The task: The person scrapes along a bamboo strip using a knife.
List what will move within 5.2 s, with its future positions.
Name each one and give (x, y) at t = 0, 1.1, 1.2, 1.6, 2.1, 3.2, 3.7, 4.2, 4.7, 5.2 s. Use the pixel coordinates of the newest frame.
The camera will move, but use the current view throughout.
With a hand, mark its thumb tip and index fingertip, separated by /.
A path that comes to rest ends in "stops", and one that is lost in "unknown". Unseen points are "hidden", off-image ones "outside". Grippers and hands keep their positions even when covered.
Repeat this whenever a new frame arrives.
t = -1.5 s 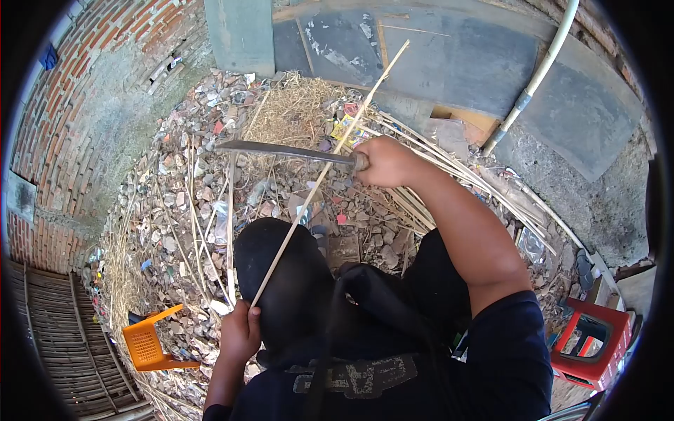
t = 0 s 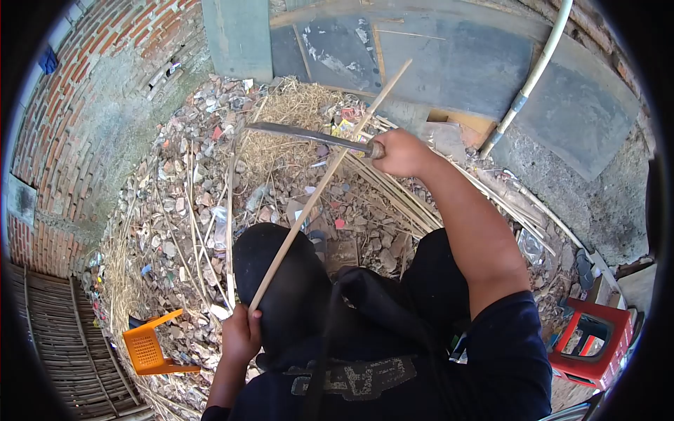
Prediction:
long bamboo strip: (323, 183) (325, 185) (328, 179) (329, 178) (332, 168) (316, 170) (313, 178) (309, 181) (304, 170) (307, 177)
large knife with wooden handle: (320, 137) (344, 112) (335, 111) (345, 105) (365, 90) (294, 181) (284, 194) (305, 136) (280, 165) (293, 167)
right hand: (378, 161)/(377, 155) (388, 147)/(391, 139) (385, 149)/(385, 138) (393, 143)/(390, 133) (404, 134)/(408, 127) (356, 186)/(354, 177) (348, 193)/(348, 183) (357, 165)/(357, 156) (343, 185)/(344, 178) (351, 176)/(354, 168)

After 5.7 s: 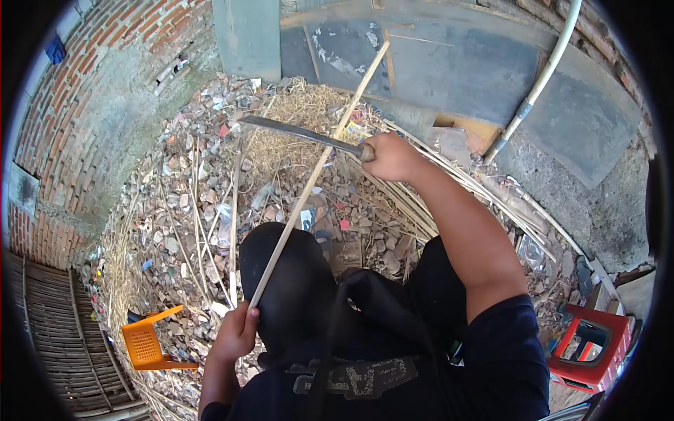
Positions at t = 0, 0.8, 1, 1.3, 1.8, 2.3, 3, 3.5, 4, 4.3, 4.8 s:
long bamboo strip: (316, 173) (317, 166) (314, 168) (328, 176) (326, 181) (328, 184) (333, 178) (328, 177) (330, 180) (330, 174) (336, 168)
large knife with wooden handle: (313, 136) (313, 157) (311, 170) (309, 176) (314, 156) (315, 166) (315, 171) (341, 122) (340, 126) (326, 156) (331, 154)
right hand: (368, 165)/(368, 155) (381, 169)/(377, 157) (378, 175)/(370, 161) (375, 186)/(372, 174) (375, 176)/(373, 169) (377, 178)/(371, 169) (383, 172)/(379, 163) (395, 156)/(392, 150) (397, 152)/(393, 144) (390, 158)/(386, 148) (397, 155)/(394, 146)

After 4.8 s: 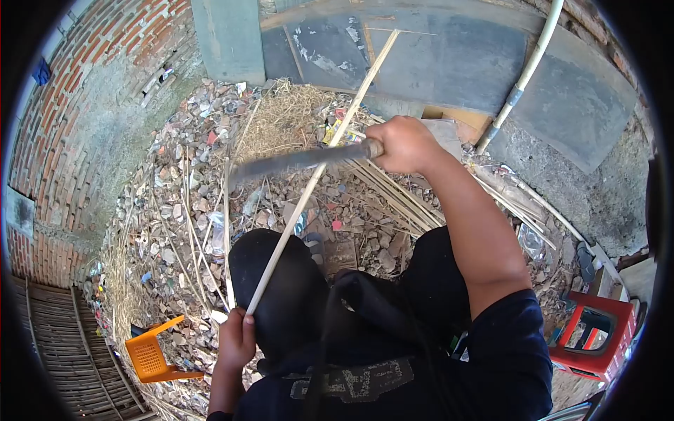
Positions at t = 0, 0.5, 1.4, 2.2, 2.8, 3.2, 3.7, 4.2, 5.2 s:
long bamboo strip: (318, 172) (309, 183) (297, 179) (310, 184) (313, 182) (314, 176) (306, 177) (301, 178) (308, 173)
large knife with wooden handle: (311, 158) (341, 112) (296, 179) (301, 143) (284, 202) (286, 201) (299, 160) (292, 148) (284, 180)
left hand: (252, 316)/(248, 320) (251, 318)/(248, 323) (252, 326)/(243, 333) (252, 319)/(244, 327) stops
right hand: (379, 154)/(376, 144) (382, 143)/(380, 136) (367, 180)/(363, 169) (363, 165)/(357, 151) (351, 189)/(345, 179) (352, 182)/(349, 172) (366, 172)/(356, 163) (355, 171)/(350, 159) (353, 181)/(352, 176)

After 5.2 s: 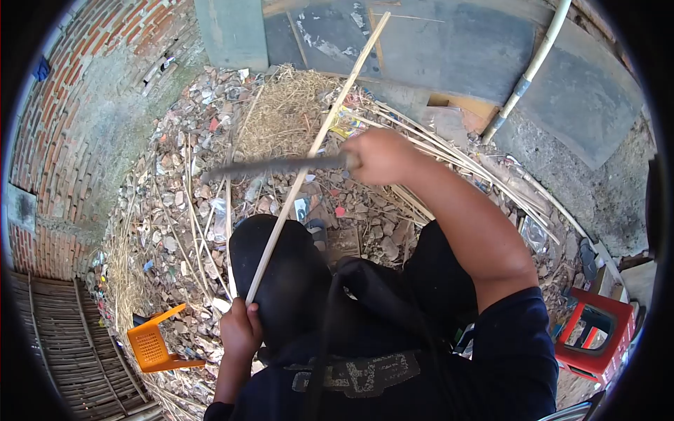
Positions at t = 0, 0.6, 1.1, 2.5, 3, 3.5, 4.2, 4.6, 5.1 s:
long bamboo strip: (311, 158) (311, 166) (292, 155) (315, 160) (304, 154) (309, 153) (307, 153) (304, 155) (308, 164)
large knife with wooden handle: (286, 164) (323, 88) (300, 113) (276, 182) (268, 191) (268, 208) (274, 195) (276, 158) (303, 115)
left hand: (254, 303)/(246, 311) (251, 320)/(233, 313) (251, 318)/(250, 329) (253, 306)/(247, 316) (254, 302)/(249, 312) (253, 302)/(249, 313) (254, 303)/(249, 312) (256, 307)/(250, 317) (253, 304)/(246, 312)
right hand: (357, 166)/(356, 161) (367, 134)/(371, 117) (356, 151)/(361, 134) (349, 177)/(347, 168) (335, 185)/(338, 175) (339, 194)/(336, 184) (348, 183)/(347, 176) (345, 167)/(344, 161) (362, 148)/(360, 140)

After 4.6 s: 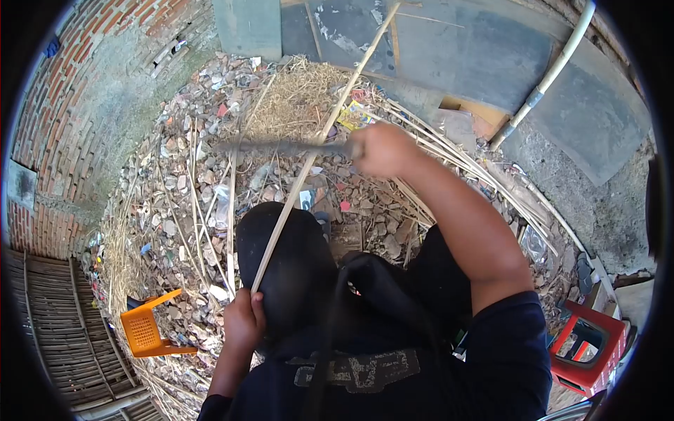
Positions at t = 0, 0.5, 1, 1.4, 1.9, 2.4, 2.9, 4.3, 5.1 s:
long bamboo strip: (318, 145) (322, 155) (322, 146) (325, 145) (321, 146) (318, 152) (319, 156) (327, 145) (304, 142)
large knife with wooden handle: (291, 146) (321, 106) (317, 109) (305, 125) (284, 170) (296, 144) (328, 96) (404, 50) (341, 105)
left hand: (259, 297)/(251, 307) (256, 293)/(248, 302) (256, 294)/(248, 304) (256, 298)/(248, 305) (256, 298)/(248, 306) (257, 301)/(248, 309) (253, 296)/(245, 303) (238, 300)/(235, 309) (243, 303)/(242, 302)
right hand: (360, 161)/(359, 155) (378, 144)/(376, 135) (377, 146)/(374, 139) (374, 154)/(370, 146) (360, 176)/(357, 166) (361, 161)/(359, 152) (376, 136)/(379, 129) (434, 105)/(437, 98) (404, 135)/(401, 122)

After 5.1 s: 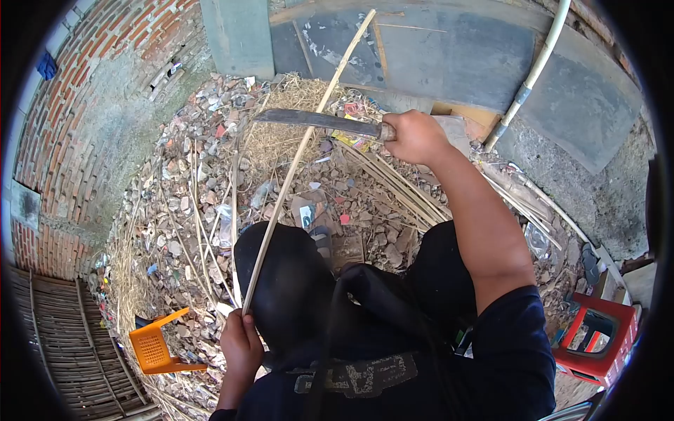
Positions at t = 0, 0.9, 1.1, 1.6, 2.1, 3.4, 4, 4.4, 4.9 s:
long bamboo strip: (297, 160) (315, 165) (326, 168) (315, 166) (313, 177) (322, 169) (316, 164) (324, 161) (338, 159)
large knife with wooden handle: (330, 122) (315, 135) (292, 190) (299, 152) (310, 139) (303, 145) (322, 116) (389, 51) (404, 39)
left hand: (247, 316)/(246, 315) (250, 303)/(251, 311) (249, 301)/(249, 310) (251, 301)/(250, 313) (248, 310)/(248, 325) (249, 307)/(249, 319) (248, 305)/(249, 319) (246, 319)/(250, 334) (247, 327)/(245, 331)
right hand: (392, 146)/(388, 134) (372, 164)/(377, 157) (361, 183)/(360, 176) (359, 171)/(359, 163) (365, 166)/(365, 160) (370, 165)/(368, 157) (379, 147)/(379, 141) (374, 111)/(379, 113) (373, 100)/(376, 109)

